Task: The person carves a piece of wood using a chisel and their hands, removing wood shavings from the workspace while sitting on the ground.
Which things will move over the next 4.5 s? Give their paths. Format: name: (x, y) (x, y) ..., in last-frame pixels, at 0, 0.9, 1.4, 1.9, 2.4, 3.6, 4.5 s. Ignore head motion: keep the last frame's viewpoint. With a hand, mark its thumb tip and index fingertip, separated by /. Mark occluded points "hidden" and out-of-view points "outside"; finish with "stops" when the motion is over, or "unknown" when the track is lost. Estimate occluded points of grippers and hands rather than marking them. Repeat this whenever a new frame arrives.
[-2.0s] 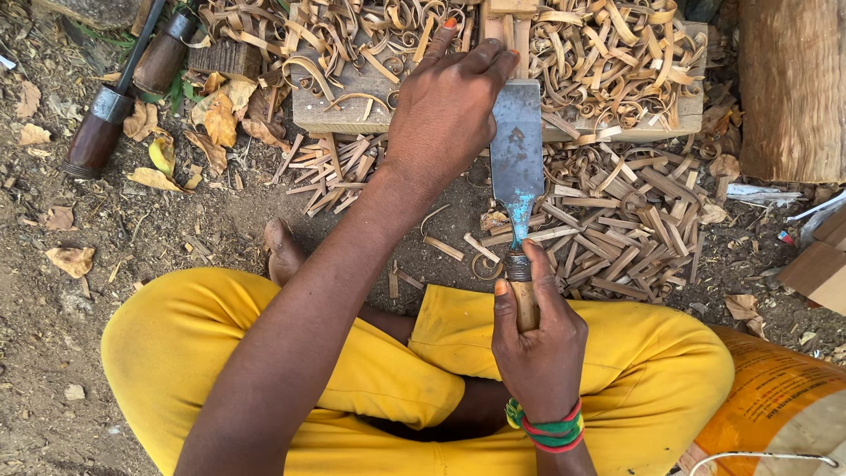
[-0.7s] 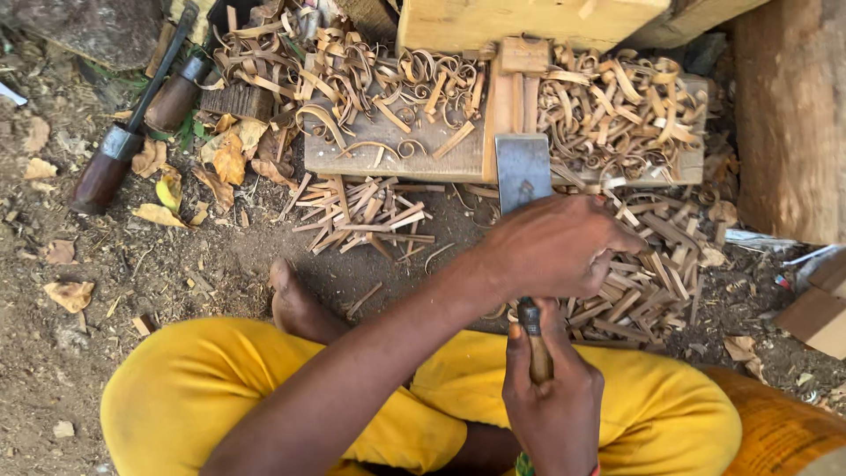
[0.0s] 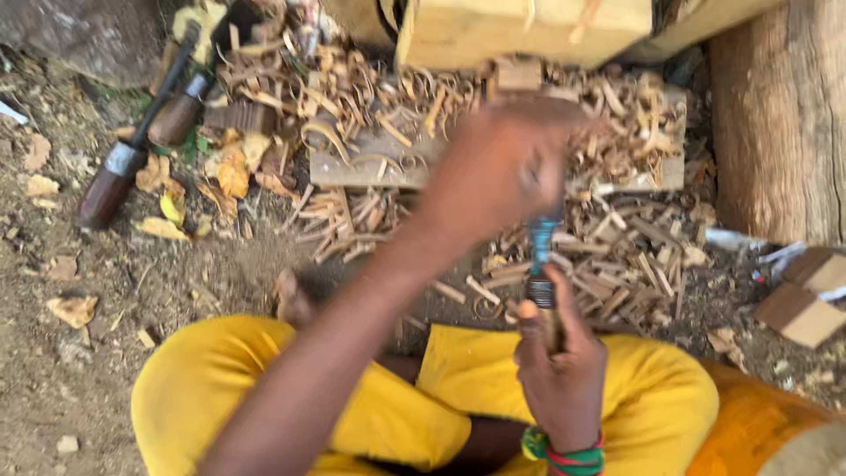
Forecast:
wide flat chisel with wooden handle: (543, 227) (524, 262) (525, 258) (523, 261) (509, 192) (563, 249) (556, 250)
left hand: (534, 164)/(590, 142) (470, 154)/(507, 120) (474, 155)/(504, 121) (517, 241)/(519, 198) (506, 178)/(516, 132) (503, 138)/(516, 131) (485, 143)/(494, 116)
right hand: (524, 309)/(544, 268) (512, 332)/(533, 296) (515, 329)/(534, 294) (517, 332)/(527, 294) (501, 265)/(518, 219) (539, 318)/(561, 282) (535, 320)/(556, 284)

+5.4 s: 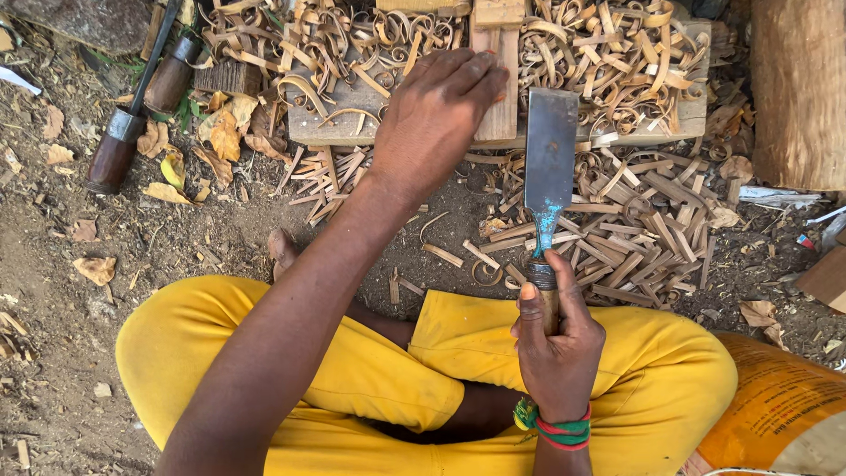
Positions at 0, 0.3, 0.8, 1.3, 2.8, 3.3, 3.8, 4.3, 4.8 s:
wide flat chisel with wooden handle: (546, 212) (540, 214) (533, 217) (517, 216) (494, 149) (559, 211) (518, 218) (512, 213) (509, 215)
left hand: (479, 99)/(494, 75) (472, 101)/(484, 74) (459, 94)/(491, 68) (465, 96)/(498, 66) (489, 146)/(497, 114) (465, 105)/(493, 66) (469, 105)/(498, 69) (476, 102)/(499, 71) (473, 110)/(498, 69)
right hand: (525, 288)/(545, 253) (519, 290)/(542, 254) (514, 297)/(541, 254) (505, 295)/(528, 258) (474, 227)/(493, 174) (532, 284)/(559, 243) (503, 293)/(529, 256) (498, 289)/(522, 255) (493, 291)/(518, 256)

